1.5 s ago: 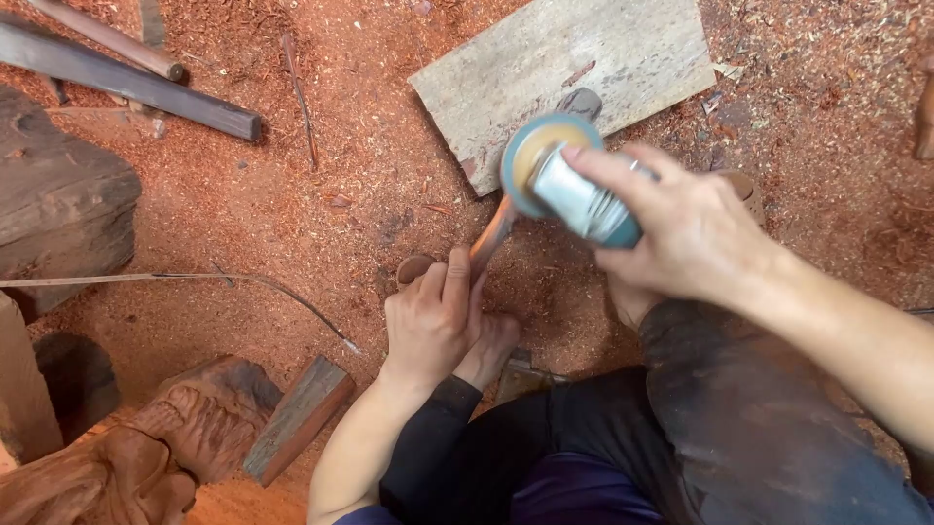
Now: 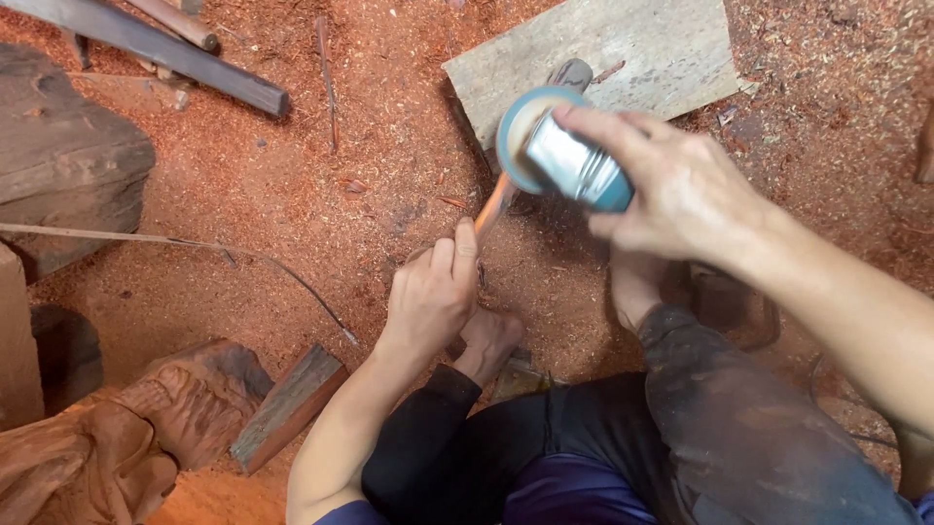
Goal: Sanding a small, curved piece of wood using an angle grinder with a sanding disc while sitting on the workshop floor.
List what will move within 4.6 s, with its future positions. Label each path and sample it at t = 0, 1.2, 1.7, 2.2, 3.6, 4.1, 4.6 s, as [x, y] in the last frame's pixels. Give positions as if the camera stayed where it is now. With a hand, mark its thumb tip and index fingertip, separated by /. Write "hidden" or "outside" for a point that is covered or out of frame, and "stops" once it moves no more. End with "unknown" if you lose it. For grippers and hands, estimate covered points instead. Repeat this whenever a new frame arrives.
teal angle grinder with sanding disc: [569, 157] [622, 155] [639, 168] [646, 178] [632, 152] [614, 159] [604, 161]
small curved reddish wood piece: [498, 200] [523, 191] [537, 194] [546, 187] [532, 187] [523, 187] [515, 186]
left hand: [462, 250]/[461, 213] [501, 288]/[477, 211] [482, 253]/[490, 223] [490, 251]/[504, 233] [485, 253]/[474, 217] [484, 248]/[469, 213] [479, 249]/[478, 220]
right hand: [609, 199]/[564, 106] [643, 203]/[637, 102] [668, 224]/[653, 115] [676, 243]/[651, 131] [654, 199]/[644, 105] [648, 211]/[617, 118] [632, 214]/[614, 121]

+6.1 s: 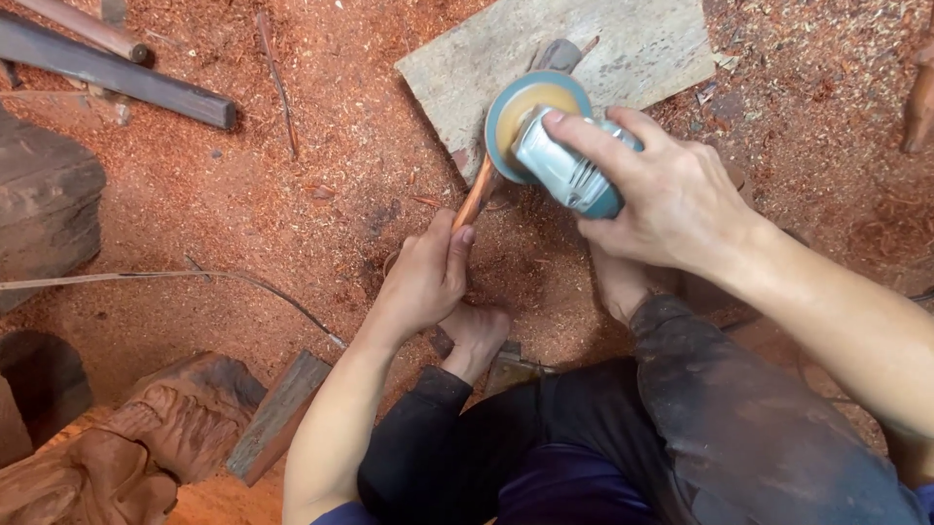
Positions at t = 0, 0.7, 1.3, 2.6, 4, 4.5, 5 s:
teal angle grinder with sanding disc: [556, 153] [591, 126] [605, 133] [580, 94] [553, 127] [559, 91] [566, 123]
small curved reddish wood piece: [483, 184] [500, 169] [493, 155] [496, 152] [491, 185] [485, 164] [438, 171]
left hand: [472, 229]/[468, 244] [467, 231]/[447, 238] [459, 225]/[466, 236] [465, 223]/[469, 244] [467, 222]/[479, 247] [456, 218]/[468, 242] [406, 228]/[419, 251]
right hand: [594, 208]/[561, 116] [615, 191]/[596, 80] [612, 186]/[614, 97] [618, 145]/[583, 38] [596, 189]/[534, 84] [603, 163]/[531, 36] [579, 181]/[574, 64]

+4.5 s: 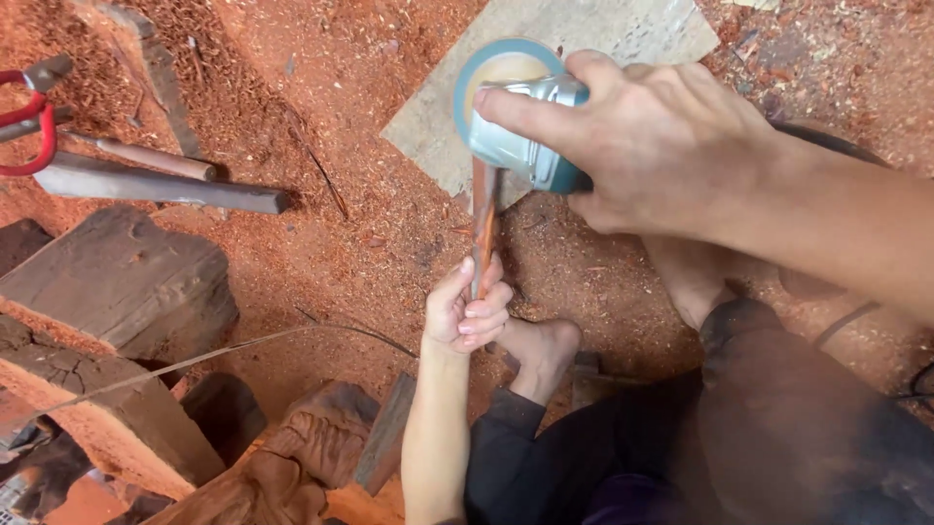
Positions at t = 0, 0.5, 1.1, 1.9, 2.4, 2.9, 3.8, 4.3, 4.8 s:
teal angle grinder with sanding disc: [525, 131] [532, 170] [540, 204] [544, 228] [585, 201] [831, 187] [901, 241] [784, 288] [721, 267]
small curved reddish wood piece: [485, 204] [443, 221] [505, 223] [510, 243] [528, 236] [543, 258] [547, 262] [534, 272] [545, 259]
left hand: [469, 262]/[482, 285] [428, 278]/[444, 297] [496, 275]/[524, 303] [501, 292]/[507, 308] [520, 308]/[508, 298] [533, 317]/[512, 306] [527, 307]/[514, 306] [533, 298]/[514, 294] [532, 304]/[511, 274]
right hand: [595, 187]/[480, 91] [566, 217]/[515, 121] [596, 240]/[500, 177] [589, 258]/[506, 206] [626, 252]/[551, 173] [684, 207]/[692, 196] [877, 251]/[877, 233] [927, 263]/[892, 256] [728, 319]/[728, 263]

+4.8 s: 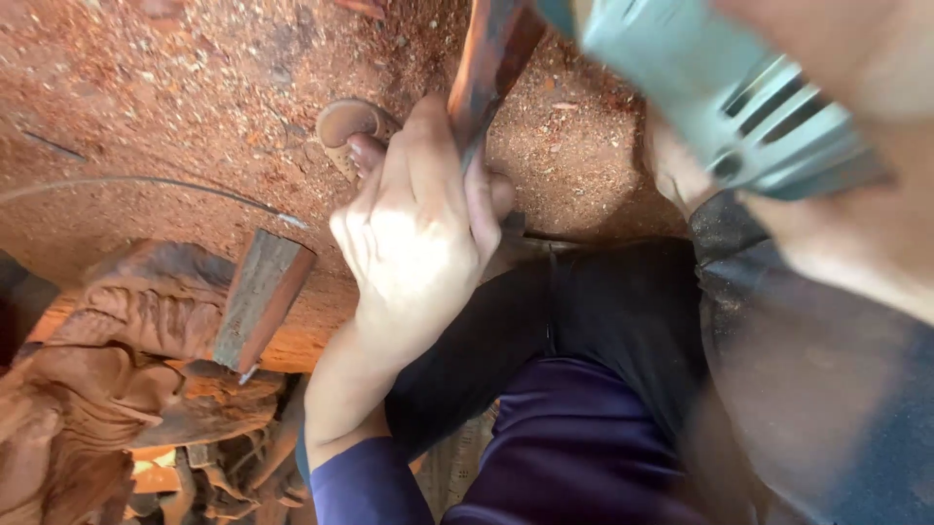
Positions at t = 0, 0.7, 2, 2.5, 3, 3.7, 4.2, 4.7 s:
teal angle grinder with sanding disc: [715, 80] [678, 33] outside outside outside [643, 4] outside outside
small curved reddish wood piece: [493, 58] [485, 18] [439, 6] outside outside [481, 53] outside [474, 9]
left hand: [471, 148]/[433, 92] [474, 130]/[459, 74] [447, 108]/[430, 92] [469, 131]/[459, 105] [469, 146]/[429, 136] [457, 178]/[455, 156] [442, 179]/[446, 162] [461, 187]/[437, 167]
right hand: [712, 155]/[724, 73] [576, 99]/outside outside [738, 64]/outside [714, 60]/outside [696, 104]/outside unknown

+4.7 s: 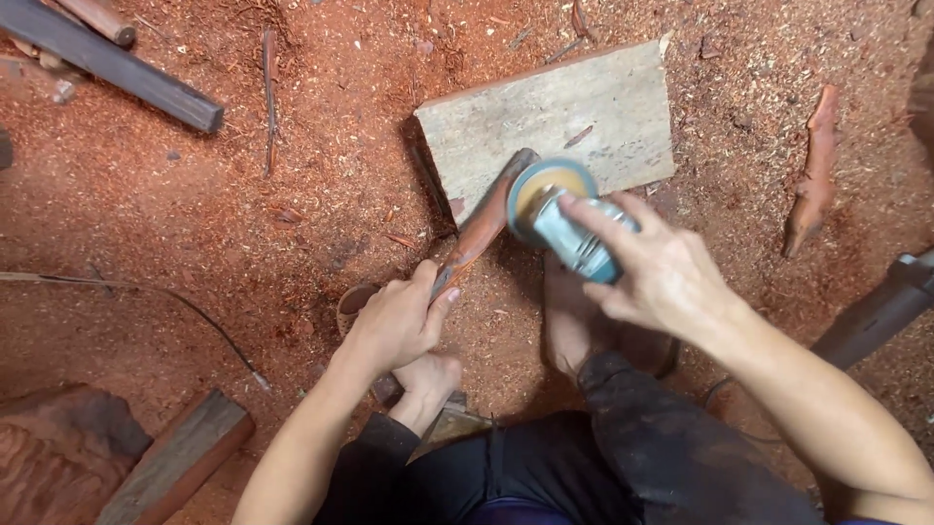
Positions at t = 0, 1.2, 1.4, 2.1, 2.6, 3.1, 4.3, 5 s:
teal angle grinder with sanding disc: [568, 227] [541, 241] [553, 214] [550, 194] [544, 177] [703, 183] [550, 240] [558, 244]
small curved reddish wood piece: [485, 222] [457, 246] [462, 238] [463, 224] [460, 222] [460, 224] [459, 240] [466, 242]
left hand: [452, 297]/[434, 289] [453, 291]/[453, 296] [450, 292]/[449, 294] [445, 286]/[450, 294] [443, 287]/[442, 300] [428, 283]/[442, 300] [433, 268]/[440, 295] [435, 280]/[438, 304]
right hand: [588, 275]/[566, 195] [573, 285]/[523, 215] [578, 266]/[534, 190] [571, 250]/[536, 162] [567, 239]/[527, 146] [555, 273]/[561, 266] [558, 320]/[573, 248] [548, 320]/[571, 256]

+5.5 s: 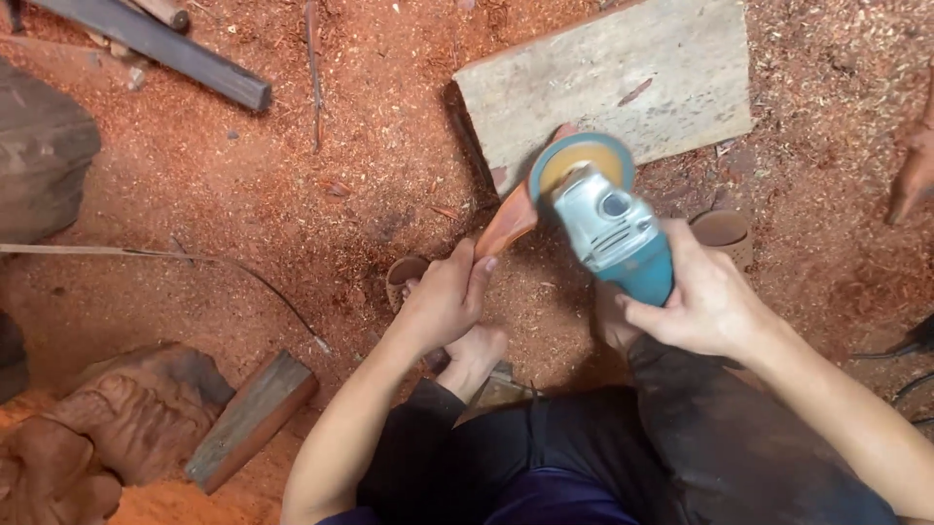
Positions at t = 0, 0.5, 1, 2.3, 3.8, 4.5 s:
teal angle grinder with sanding disc: [601, 222] [606, 213] [639, 185] [581, 207] [599, 193] [592, 200]
small curved reddish wood piece: [511, 219] [512, 216] [516, 203] [500, 215] [503, 206] [500, 203]
left hand: [487, 262]/[477, 272] [494, 268]/[473, 278] [490, 270]/[480, 278] [475, 253]/[480, 285] [470, 261]/[476, 294] [461, 255]/[471, 289]
right hand: [634, 306]/[651, 228] [617, 301]/[651, 233] [626, 279]/[669, 215] [599, 288]/[626, 223] [608, 279]/[633, 211] [610, 281]/[638, 214]

